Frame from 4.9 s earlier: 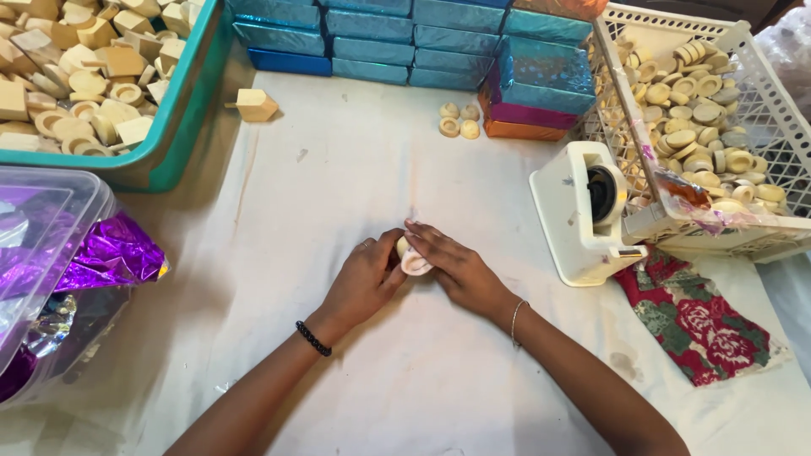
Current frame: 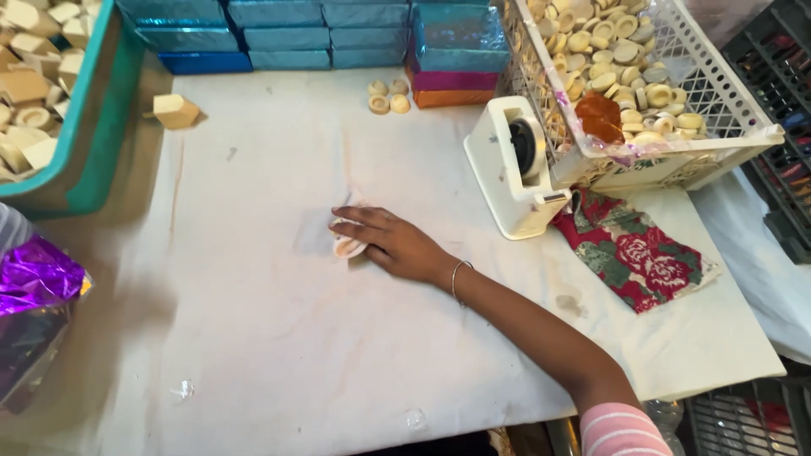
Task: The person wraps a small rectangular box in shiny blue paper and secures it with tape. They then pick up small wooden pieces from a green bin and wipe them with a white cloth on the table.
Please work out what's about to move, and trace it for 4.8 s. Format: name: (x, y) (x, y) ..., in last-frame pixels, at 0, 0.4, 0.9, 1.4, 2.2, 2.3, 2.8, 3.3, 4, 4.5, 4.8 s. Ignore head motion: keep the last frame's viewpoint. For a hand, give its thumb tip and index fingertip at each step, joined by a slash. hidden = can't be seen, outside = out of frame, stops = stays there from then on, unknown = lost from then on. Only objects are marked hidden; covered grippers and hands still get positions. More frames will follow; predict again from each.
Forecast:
small white cloth: (348, 241) (355, 240) (370, 221) (352, 246) (368, 222) (358, 225) (350, 244) (340, 229) (342, 238) (371, 246) (347, 244)
wooden spinning top: hidden hidden (359, 254) (341, 256) (354, 252) (353, 251) (342, 254) hidden hidden (343, 246) (340, 247)
left hand: outside/(279, 442) (366, 274)/(352, 215) (362, 275)/(339, 218) (356, 269)/(326, 210) (361, 274)/(334, 207) (355, 272)/(330, 208) (350, 262)/(313, 211) (348, 262)/(335, 232) (343, 262)/(330, 249) (355, 267)/(339, 224) (346, 264)/(332, 228)
right hand: (370, 251)/(332, 227) (375, 247)/(347, 231) (371, 245)/(355, 227) (363, 265)/(338, 250) (383, 223)/(363, 213) (371, 249)/(349, 227) (378, 254)/(343, 238) (369, 258)/(338, 219) (373, 260)/(333, 233) (379, 257)/(370, 232) (370, 269)/(342, 243)

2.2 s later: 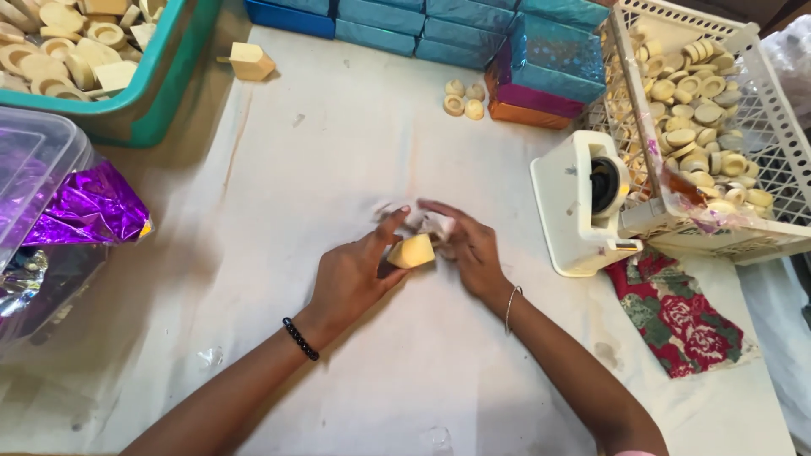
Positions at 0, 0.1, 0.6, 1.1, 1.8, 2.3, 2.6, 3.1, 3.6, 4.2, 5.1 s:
small white cloth: (428, 223) (422, 226) (404, 241) (398, 224) (399, 234) (424, 247) (403, 242) (414, 251) (403, 252) (413, 223) (394, 240)
wooden spinning top: (412, 252) (409, 250) (396, 250) hidden hidden (400, 242) (395, 242) (387, 242) (392, 244) stops
left hand: (411, 274)/(405, 203) (404, 271)/(397, 202) (402, 260)/(376, 201) (400, 260)/(392, 225) (393, 257)/(382, 242) (408, 267)/(399, 219) (397, 261)/(390, 221) (392, 261)/(381, 195) stops
right hand: (445, 228)/(424, 212) (431, 253)/(411, 226) (428, 256)/(401, 234) (419, 259)/(401, 214) (423, 262)/(394, 228) (429, 260)/(426, 233) (419, 271)/(400, 240) (413, 270)/(401, 239) (402, 287)/(390, 250) (419, 255)/(407, 230) (408, 269)/(399, 248)

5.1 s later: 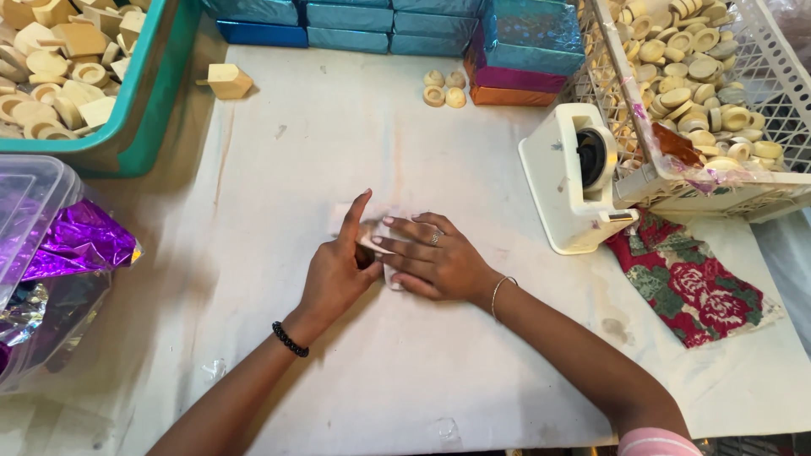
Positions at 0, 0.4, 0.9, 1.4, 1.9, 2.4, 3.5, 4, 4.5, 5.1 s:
small white cloth: (381, 238) (392, 241) (394, 223) (388, 224) (385, 212) (376, 204) (390, 227) (388, 227) (387, 217) (415, 234)
left hand: (382, 262)/(363, 189) (386, 264)/(363, 189) (394, 264)/(363, 189) (391, 266)/(364, 190) (396, 266)/(364, 190) (396, 266)/(365, 192) (385, 257)/(358, 193) (395, 265)/(374, 209) (388, 256)/(363, 194) (385, 253)/(371, 203)
right hand: (398, 265)/(387, 245) (403, 256)/(391, 240) (410, 236)/(400, 221) (406, 245)/(393, 224) (417, 234)/(401, 219) (407, 246)/(394, 223) (405, 255)/(380, 226) (410, 257)/(388, 238) (421, 242)/(398, 219) (427, 242)/(417, 228)

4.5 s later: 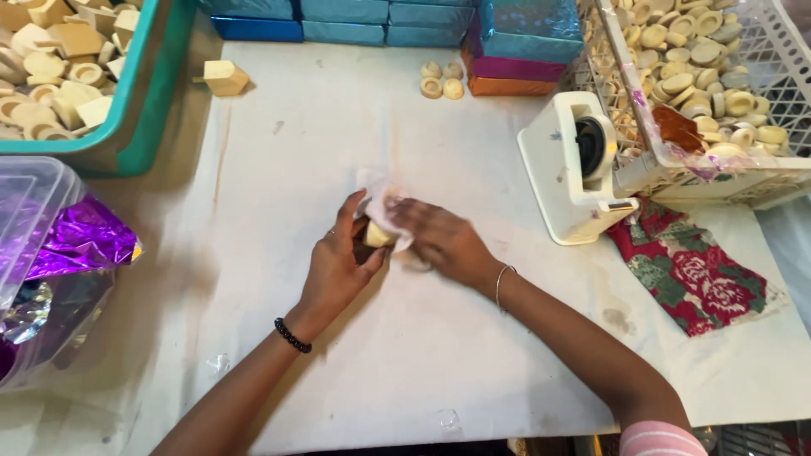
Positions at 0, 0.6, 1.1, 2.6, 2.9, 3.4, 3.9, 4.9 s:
small white cloth: (385, 212) (413, 228) (415, 231) (413, 232) (405, 235) (390, 232) (387, 241) (392, 233)
wooden spinning top: (378, 234) (380, 231) (385, 225) (386, 227) (377, 222) (355, 161) (343, 81) (349, 76)
wooden spinning top: (224, 77) (224, 77) (224, 77) (224, 77) (224, 77) (224, 77) (224, 77) (201, 77)
left hand: (386, 250)/(361, 188) (384, 247)/(369, 197) (387, 240)/(380, 205) (379, 248)/(382, 221) (360, 239)/(360, 205) (341, 172)/(335, 145) (336, 93)/(331, 74) (269, 84)/(217, 69)
right hand: (420, 236)/(396, 213) (426, 235)/(415, 222) (429, 234)/(418, 220) (430, 229)/(415, 214) (411, 228)/(406, 213) (400, 230)/(394, 223) (398, 241)/(391, 231) (404, 233)/(398, 224)

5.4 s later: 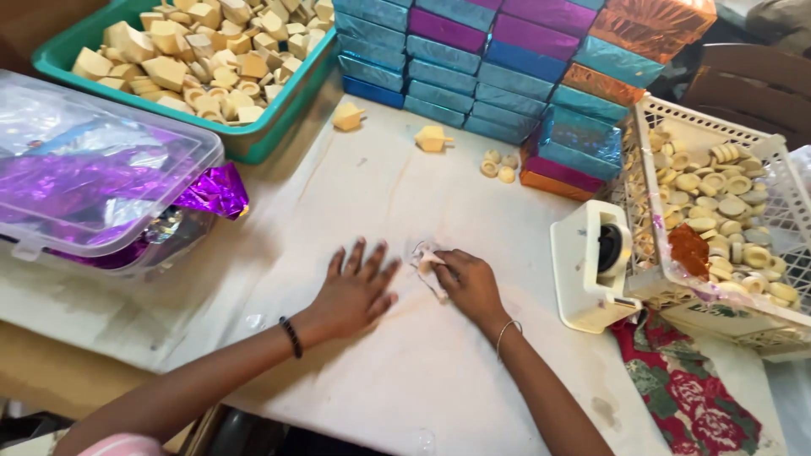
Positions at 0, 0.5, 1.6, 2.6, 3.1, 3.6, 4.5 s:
small white cloth: (428, 267) (429, 264) (428, 265) (470, 245) (447, 258) (461, 279) (421, 262)
wooden spinning top: (347, 117) (347, 117) (347, 117) (425, 181) (431, 264) (445, 271) hidden
left hand: (391, 292)/(392, 256) (355, 161)/(357, 161) (280, 78)/(283, 83) (422, 195)/(419, 170) (427, 273)/(429, 248) (423, 279)/(443, 262) (420, 287)/(422, 269)
right hand: (438, 268)/(435, 258) (440, 267)/(437, 256) (439, 268)/(436, 256) (494, 236)/(482, 229) (468, 277)/(459, 261) (466, 283)/(461, 274) (445, 290)/(429, 260)

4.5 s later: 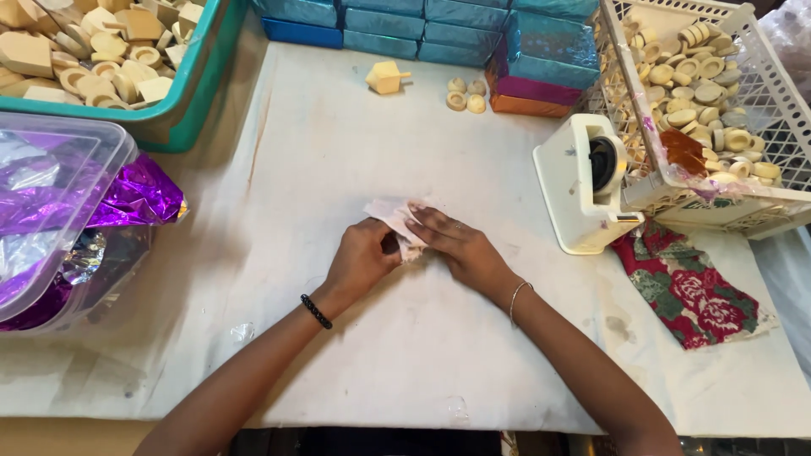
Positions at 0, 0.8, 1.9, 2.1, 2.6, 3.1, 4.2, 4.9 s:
small white cloth: (399, 224) (415, 211) (426, 245) (422, 230) (407, 243) (429, 219) (417, 236) (418, 229)
wooden spinning top: hidden (421, 239) (406, 235) (411, 234) (422, 230) (415, 232) (404, 232) (400, 230)
left hand: (404, 251)/(401, 231) (410, 255)/(415, 226) (409, 258)/(399, 186) (417, 261)/(411, 204) (409, 259)/(394, 186) (413, 249)/(405, 207) (403, 239)/(403, 215) (394, 229)/(398, 210)
right hand: (432, 248)/(408, 220) (435, 238)/(432, 224) (452, 224)/(453, 205) (446, 224)/(445, 211) (425, 264)/(416, 255) (447, 226)/(437, 209) (431, 249)/(425, 232) (429, 245)/(426, 229)

